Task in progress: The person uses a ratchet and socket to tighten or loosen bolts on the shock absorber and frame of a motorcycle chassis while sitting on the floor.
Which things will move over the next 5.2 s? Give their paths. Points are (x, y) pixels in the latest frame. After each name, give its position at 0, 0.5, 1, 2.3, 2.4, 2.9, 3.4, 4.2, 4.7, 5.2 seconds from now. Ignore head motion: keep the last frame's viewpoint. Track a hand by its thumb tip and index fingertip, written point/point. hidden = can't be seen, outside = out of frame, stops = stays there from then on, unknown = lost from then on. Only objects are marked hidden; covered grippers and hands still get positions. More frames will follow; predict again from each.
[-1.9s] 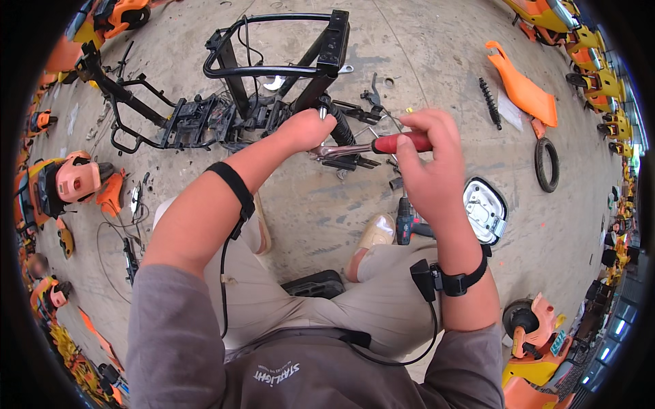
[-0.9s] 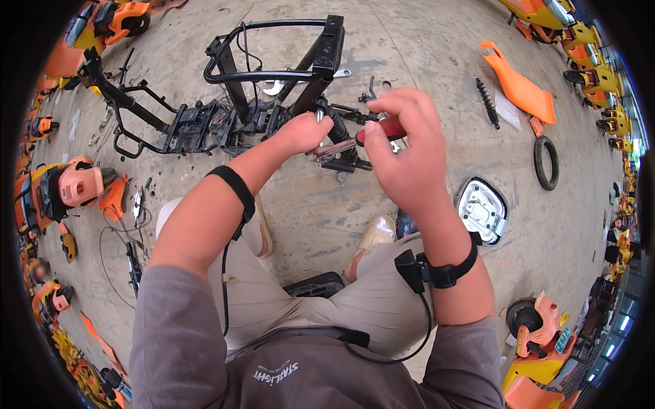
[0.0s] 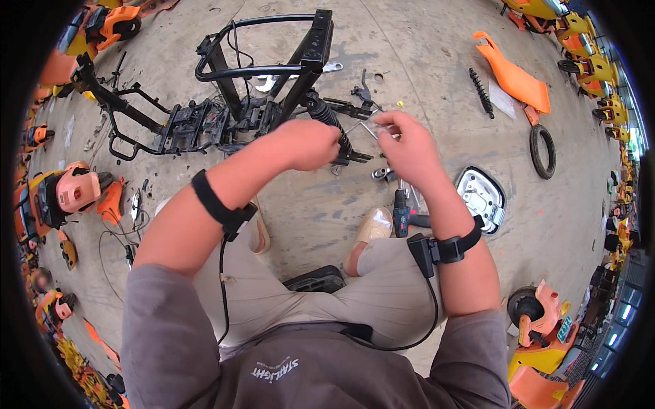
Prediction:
red-handled ratchet with socket: (395, 175) (395, 175) (395, 160) (335, 193) (320, 208) (296, 256) (294, 252) (305, 236) (311, 181) (318, 162)
left hand: (332, 148)/(322, 147) (334, 185)/(307, 188) (320, 164)/(318, 154) (300, 142)/(303, 130) (304, 140)/(304, 124) (282, 160)/(280, 143) (282, 164)/(282, 146) (337, 203)/(346, 175) (314, 152)/(312, 156) (294, 140)/(297, 150)
right hand: (383, 134)/(380, 122) (404, 137)/(406, 132) (383, 169)/(396, 157) (336, 184)/(340, 184) (323, 197)/(325, 198) (288, 247)/(290, 244) (288, 236)/(288, 233) (359, 147)/(349, 160) (316, 181)/(327, 168) (332, 182)/(334, 174)

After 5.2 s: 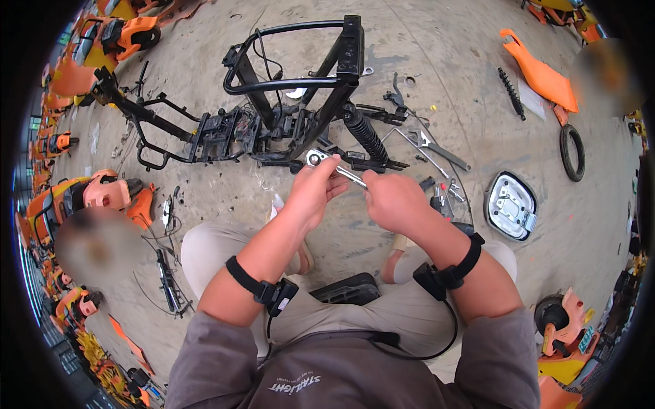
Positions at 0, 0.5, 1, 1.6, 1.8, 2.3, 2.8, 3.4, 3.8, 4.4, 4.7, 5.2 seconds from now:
red-handled ratchet with socket: (362, 182) (379, 176) (395, 164) (398, 133) (402, 139) (384, 139) (320, 114) (349, 131) (338, 128) (311, 131) (373, 139) (292, 133)
left hand: (334, 155)/(337, 164) (330, 146)/(332, 148) (341, 150)/(338, 142) (333, 140)/(346, 137) (334, 143)/(342, 133) (338, 143)/(341, 137) (336, 145)/(338, 121) (359, 143)/(348, 124) (352, 134)/(338, 100) (314, 126)/(292, 93) (375, 149)/(373, 103) (292, 123)/(282, 108)
right hand: (373, 197)/(375, 189) (385, 181)/(388, 179) (398, 169)/(399, 167) (420, 137)/(426, 112) (426, 125)/(486, 109) (393, 114)/(391, 113) (313, 107)/(333, 66) (352, 125)/(345, 131) (342, 136)/(338, 138) (343, 134)/(339, 140) (344, 145)/(341, 130) (344, 131)/(342, 135)

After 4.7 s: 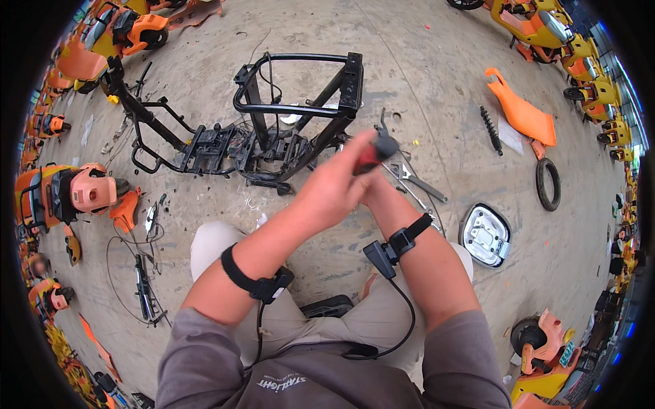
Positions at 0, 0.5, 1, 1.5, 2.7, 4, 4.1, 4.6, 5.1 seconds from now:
red-handled ratchet with socket: (361, 167) (290, 154) (347, 166) (292, 154) (336, 158) (327, 152) (327, 152) (313, 152) (315, 153)
left hand: (365, 175)/(367, 135) (293, 145)/(285, 130) (351, 174)/(351, 145) (292, 158)/(290, 134) (341, 170)/(347, 142) (339, 162)/(340, 143) (338, 162)/(339, 143) (327, 160)/(325, 139) (329, 161)/(325, 141)
right hand: (334, 170)/(332, 156) (334, 158)/(332, 161) (334, 161)/(329, 150) (332, 162)/(330, 164) (338, 189)/(344, 180) (329, 184)/(342, 179) (329, 184)/(342, 179) (327, 186)/(335, 176) (332, 188)/(326, 170)

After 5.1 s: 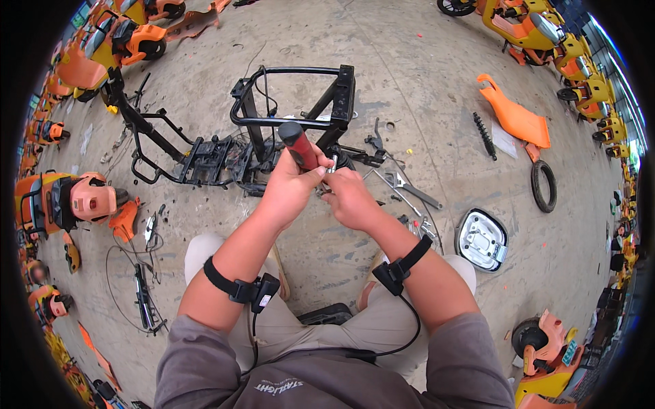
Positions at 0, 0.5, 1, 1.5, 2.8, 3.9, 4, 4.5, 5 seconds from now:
red-handled ratchet with socket: (309, 165) (312, 165) (325, 166) (375, 178) (391, 183) (388, 176) (376, 174) (388, 177) (383, 177)
left hand: (322, 172)/(318, 153) (325, 173)/(322, 154) (338, 174)/(326, 148) (349, 193)/(343, 160) (345, 200)/(341, 186) stops
right hand: (327, 198)/(321, 180) (324, 197)/(324, 182) (352, 173)/(359, 138) (393, 159)/(391, 159) (418, 163)/(413, 166) (412, 154)/(407, 155) (395, 147)/(392, 146) (412, 155)/(403, 159) (405, 153)/(399, 156)

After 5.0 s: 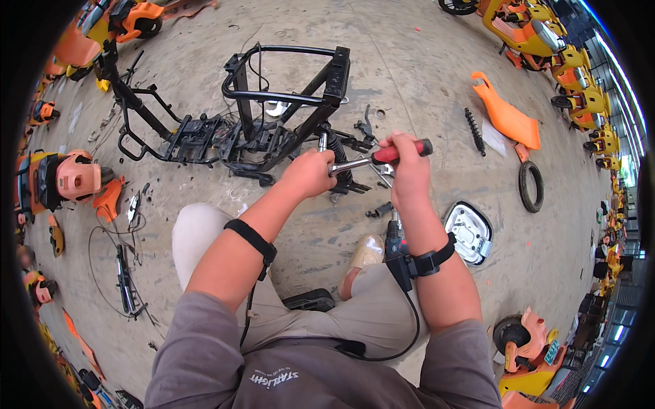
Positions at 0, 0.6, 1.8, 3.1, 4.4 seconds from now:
right hand: (397, 134)/(391, 137) (395, 141)/(382, 147) (372, 150)/(368, 153) (389, 156)/(381, 166) (375, 148)/(369, 156)

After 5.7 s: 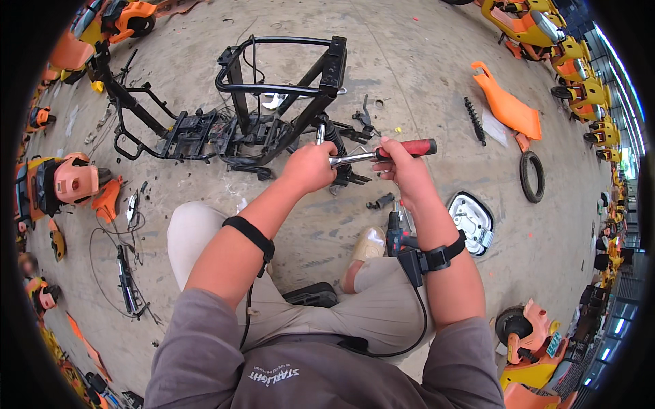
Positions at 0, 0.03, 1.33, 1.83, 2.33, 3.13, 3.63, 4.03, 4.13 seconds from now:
red-handled ratchet with socket: (377, 154) (377, 154) (370, 154) (307, 136) (366, 156) (328, 134) (378, 159) (359, 149) (345, 142)
right hand: (383, 140)/(380, 150) (383, 140)/(379, 150) (372, 141)/(369, 149) (289, 136)/(300, 130) (359, 148)/(360, 151) (301, 120)/(306, 115) (415, 139)/(409, 140) (382, 114)/(380, 114) (347, 109)/(349, 108)

